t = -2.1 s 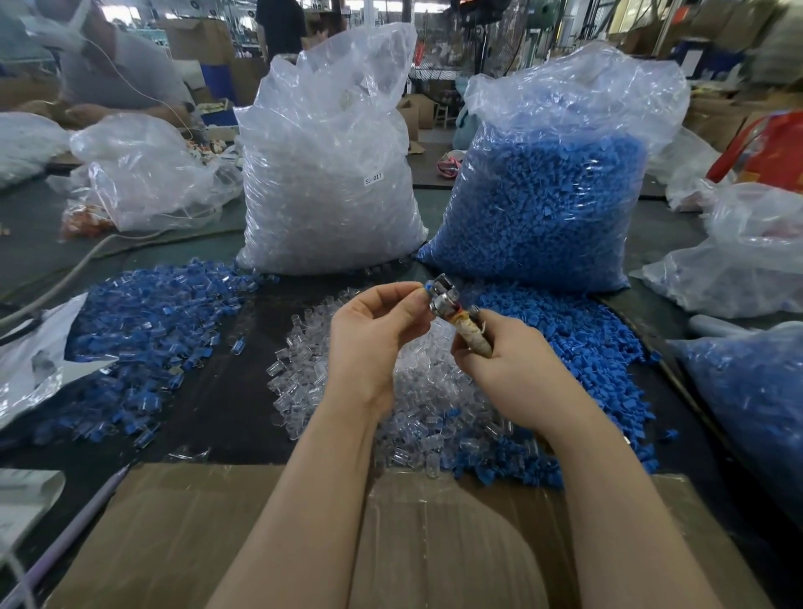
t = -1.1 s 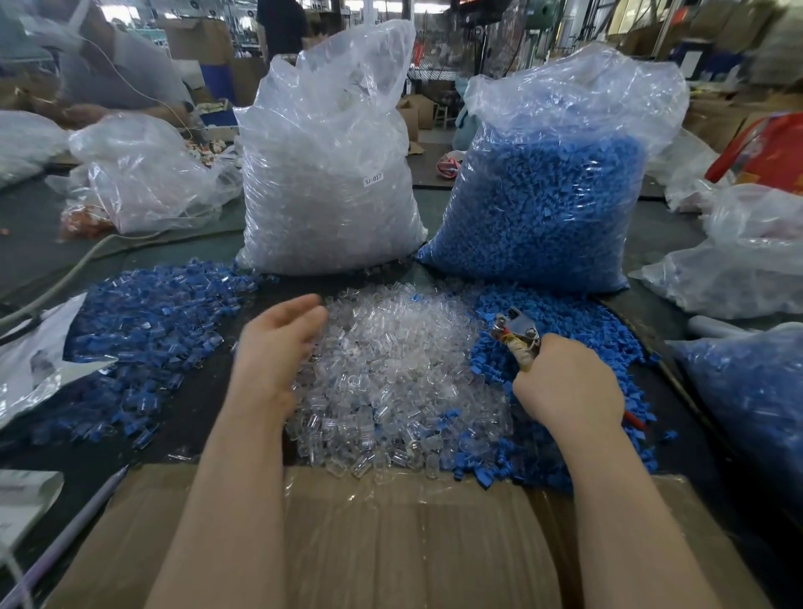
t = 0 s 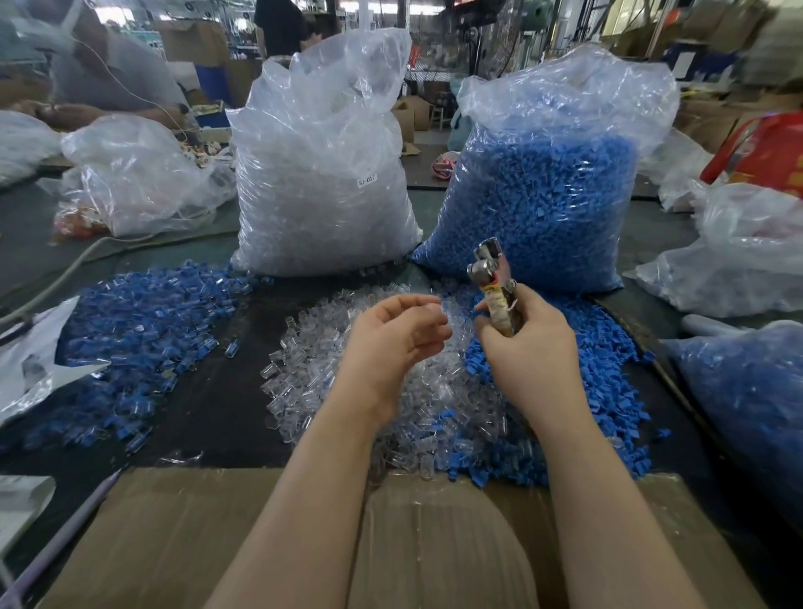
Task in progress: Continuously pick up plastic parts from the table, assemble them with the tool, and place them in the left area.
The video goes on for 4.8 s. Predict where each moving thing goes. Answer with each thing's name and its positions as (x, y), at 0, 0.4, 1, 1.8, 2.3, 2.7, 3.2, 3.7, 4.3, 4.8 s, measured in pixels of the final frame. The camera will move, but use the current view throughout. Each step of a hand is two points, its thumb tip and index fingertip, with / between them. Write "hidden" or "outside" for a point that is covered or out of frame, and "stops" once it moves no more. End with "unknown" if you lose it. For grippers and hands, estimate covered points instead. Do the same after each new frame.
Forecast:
metal pliers with taped handles: (496, 291) (498, 283) (505, 277) (494, 285) (489, 289) (475, 314) (467, 314) (497, 320) (514, 343) (513, 334)
small clear plastic part: (444, 305) (449, 304) (457, 309) (455, 300) (439, 295) (439, 289) (435, 286) (292, 299) hidden hidden
small blue plastic part: hidden hidden (468, 303) (463, 296) (441, 292) (441, 285) (438, 282) (292, 296) hidden hidden
left hand: (438, 312)/(442, 305) (436, 311)/(454, 309) (448, 311)/(443, 304) (454, 307)/(458, 303) (436, 301)/(435, 297) (434, 296)/(434, 292) (431, 292)/(432, 289) (297, 303)/(296, 302) (267, 318)/(230, 308) (385, 344)/(385, 333)
right hand: (481, 318)/(481, 318) (473, 316)/(468, 310) (466, 302)/(470, 301) (467, 300)/(473, 307) (468, 326)/(459, 318) (463, 354)/(456, 343) (472, 354)/(459, 352) (501, 344)/(500, 349) (522, 364)/(538, 370) (519, 354)/(537, 364)

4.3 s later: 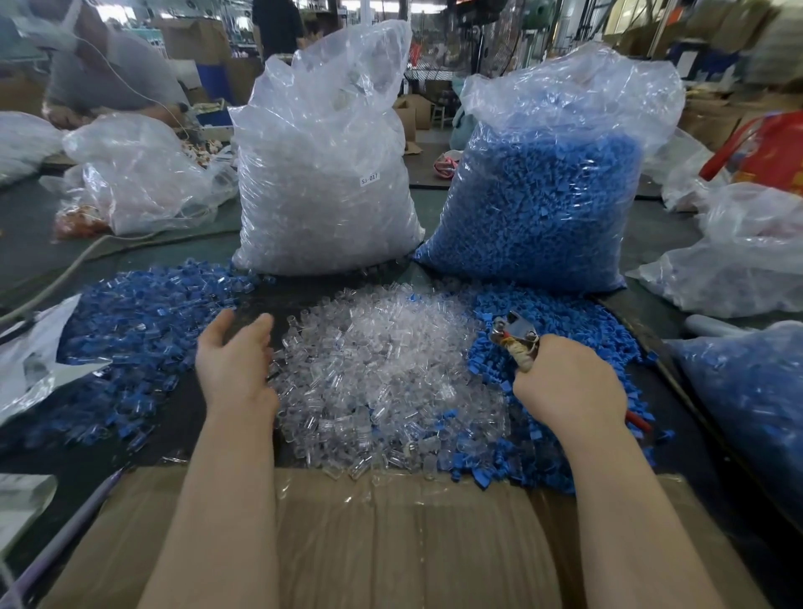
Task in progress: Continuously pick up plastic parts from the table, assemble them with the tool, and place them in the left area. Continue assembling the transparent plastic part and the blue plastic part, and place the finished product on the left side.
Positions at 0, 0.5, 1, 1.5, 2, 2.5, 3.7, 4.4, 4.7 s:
metal pliers with taped handles: (517, 343) (515, 334) (508, 308) (505, 300) (503, 299) (506, 291) (502, 283) (494, 284) (492, 285)
small clear plastic part: hidden hidden hidden hidden hidden (421, 312) (439, 305) (454, 302) (456, 300)
left hand: (269, 317)/(232, 307) (387, 343)/(387, 332) (399, 345)/(395, 329) (405, 351)/(398, 332) (393, 360)/(392, 349) (426, 321)/(416, 306) (448, 317)/(433, 304) (458, 311)/(456, 307) (459, 310)/(457, 305)
right hand: (525, 364)/(541, 370) (522, 354)/(540, 363) (516, 330)/(521, 335) (507, 323)/(511, 332) (492, 320)/(503, 332) (487, 312)/(491, 317) (474, 298)/(484, 313) (466, 297)/(476, 306) (467, 300)/(478, 314)

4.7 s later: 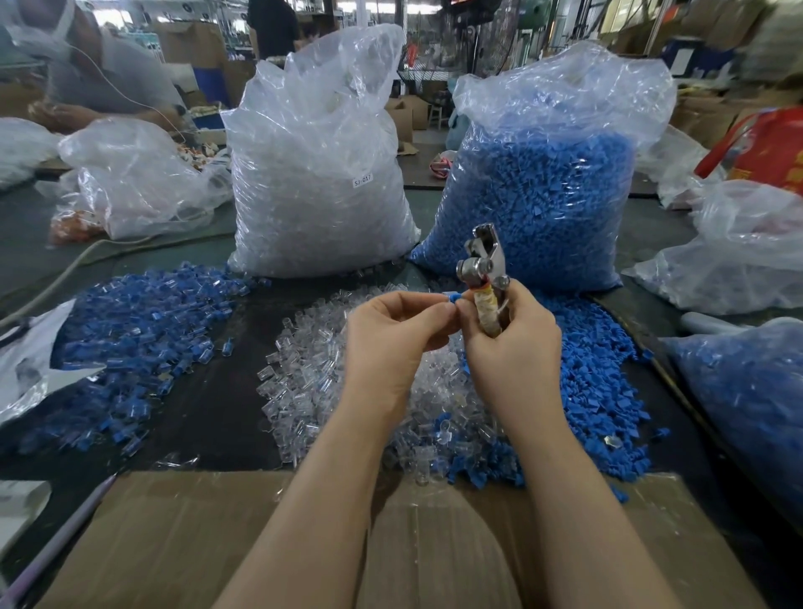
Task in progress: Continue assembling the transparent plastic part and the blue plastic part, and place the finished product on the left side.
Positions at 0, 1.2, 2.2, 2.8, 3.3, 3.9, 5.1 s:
metal pliers with taped handles: (484, 285) (467, 317) (503, 322) (511, 341) (508, 342) (506, 346) (486, 292)
small clear plastic part: (448, 300) (434, 292) (245, 320) hidden hidden hidden hidden
small blue plastic part: (454, 296) (437, 289) (244, 318) hidden hidden hidden hidden
small clear plastic part: hidden hidden hidden hidden hidden (401, 322) (454, 319)
left hand: (452, 310)/(450, 305) (429, 297)/(432, 296) (253, 325)/(252, 325) (298, 313)/(285, 295) (371, 348)/(376, 335) (406, 319)/(394, 325) (453, 323)/(462, 313)
right hand: (459, 300)/(470, 315) (458, 351)/(456, 349) (509, 343)/(517, 353) (519, 366)/(532, 364) (517, 370)/(532, 370) (517, 374)/(530, 375) (456, 307)/(462, 320)

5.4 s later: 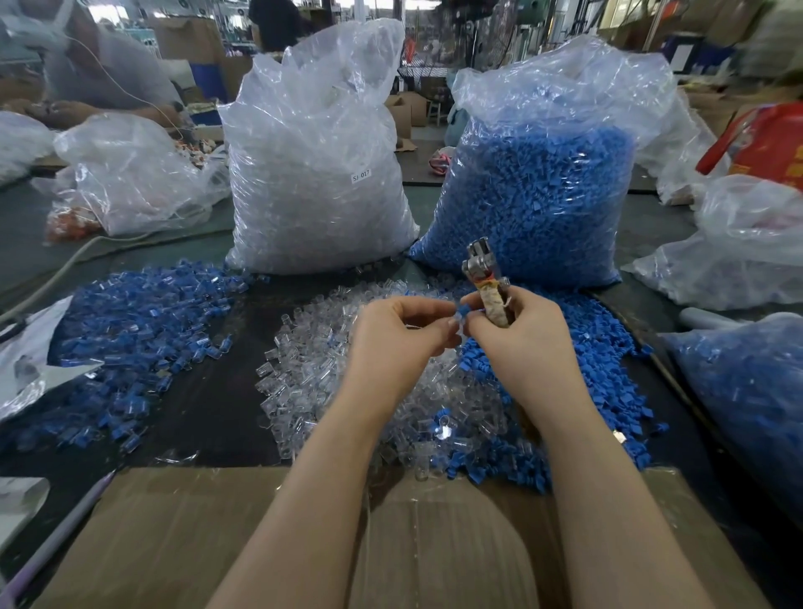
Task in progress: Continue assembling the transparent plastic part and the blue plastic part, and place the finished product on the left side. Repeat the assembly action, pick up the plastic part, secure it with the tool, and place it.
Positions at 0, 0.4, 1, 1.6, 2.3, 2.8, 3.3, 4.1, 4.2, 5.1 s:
metal pliers with taped handles: (487, 284) (502, 274) (496, 277) (483, 294) (470, 314) (469, 315) (514, 320) (516, 334) (517, 334) (514, 301)
small clear plastic part: (457, 316) (450, 303) (456, 296) (440, 293) (439, 289) (438, 290) (229, 324) hidden hidden hidden
small blue plastic part: (463, 308) (474, 294) (462, 292) (443, 289) (440, 285) (441, 286) (229, 321) hidden hidden hidden
left hand: (454, 324)/(461, 309) (449, 311)/(445, 306) (460, 303)/(456, 294) (438, 296)/(437, 291) (436, 297)/(437, 291) (434, 298)/(437, 293) (235, 328)/(237, 324) (406, 348)/(385, 313) (403, 345)/(387, 319) (403, 310)/(400, 307)
right hand: (468, 311)/(463, 310) (473, 300)/(476, 298) (469, 293)/(473, 297) (467, 328)/(462, 320) (466, 348)/(455, 342) (469, 346)/(458, 347) (517, 341)/(529, 349) (523, 363)/(538, 353) (524, 361)/(538, 353) (493, 324)/(506, 320)

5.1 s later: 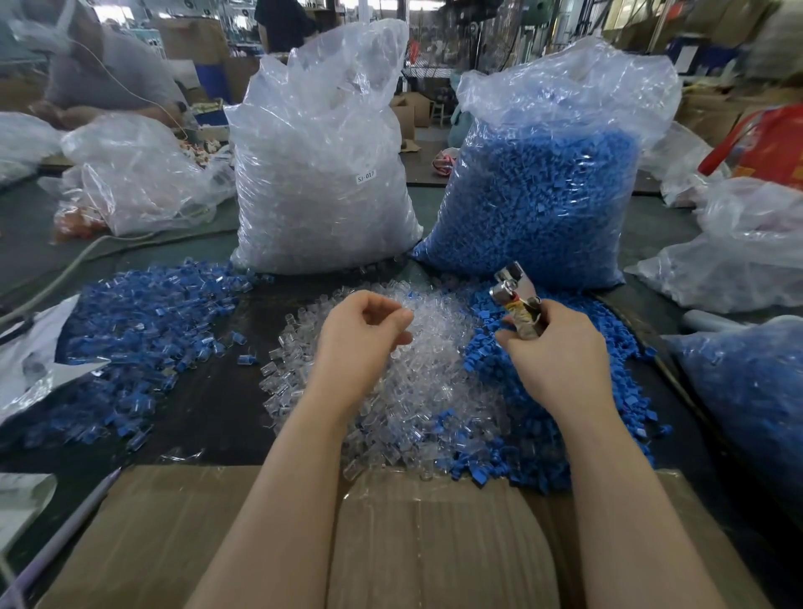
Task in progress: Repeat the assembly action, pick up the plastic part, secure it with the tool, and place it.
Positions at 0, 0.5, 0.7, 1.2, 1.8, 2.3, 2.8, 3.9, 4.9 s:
metal pliers with taped handles: (517, 303) (495, 298) (492, 296) (494, 293) (490, 288) (495, 284) (496, 282) (470, 313) (467, 313)
small clear plastic part: (409, 310) (439, 309) (429, 314) (452, 312) (451, 309) (453, 308) (458, 307) (440, 289) (437, 289)
small blue plastic part: hidden hidden hidden (467, 318) (462, 313) (463, 311) (466, 306) (443, 286) (439, 285)
left hand: (406, 311)/(403, 308) (443, 320)/(435, 306) (433, 316)/(437, 305) (447, 320)/(448, 306) (448, 314)/(451, 308) (450, 314)/(456, 299) (460, 315)/(461, 299) (436, 295)/(437, 287) (435, 295)/(435, 288)
right hand: (496, 326)/(509, 322) (473, 326)/(479, 314) (465, 326)/(469, 314) (461, 323)/(467, 314) (466, 311)/(464, 300) (472, 308)/(480, 301) (473, 307)/(475, 300) (464, 342)/(463, 339) (466, 346)/(462, 340)

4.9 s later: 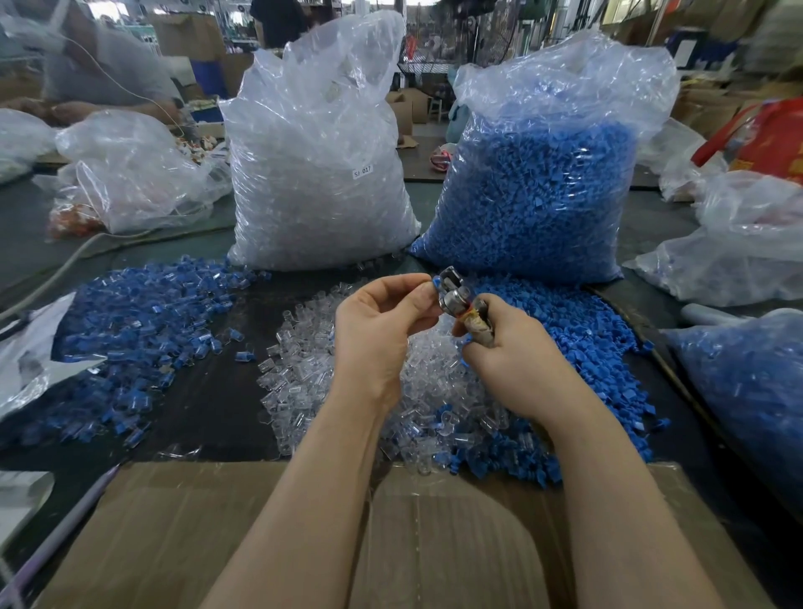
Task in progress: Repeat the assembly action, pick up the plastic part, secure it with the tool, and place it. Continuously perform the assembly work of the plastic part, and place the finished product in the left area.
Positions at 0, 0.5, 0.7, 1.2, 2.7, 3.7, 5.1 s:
metal pliers with taped handles: (464, 308) (461, 308) (460, 307) (481, 304) (521, 302) (497, 304) (491, 257)
small clear plastic part: hidden hidden hidden hidden hidden (400, 340) (424, 310)
left hand: (432, 290)/(432, 283) (428, 292)/(428, 286) (429, 293)/(429, 284) (223, 330)/(227, 328) (400, 333)/(379, 316) (402, 338)/(396, 343) (423, 318)/(422, 308)
right hand: (464, 341)/(460, 335) (461, 337)/(459, 336) (461, 334)/(460, 336) (479, 333)/(486, 335) (542, 348)/(561, 336) (526, 346)/(534, 349) (476, 309)/(480, 318)

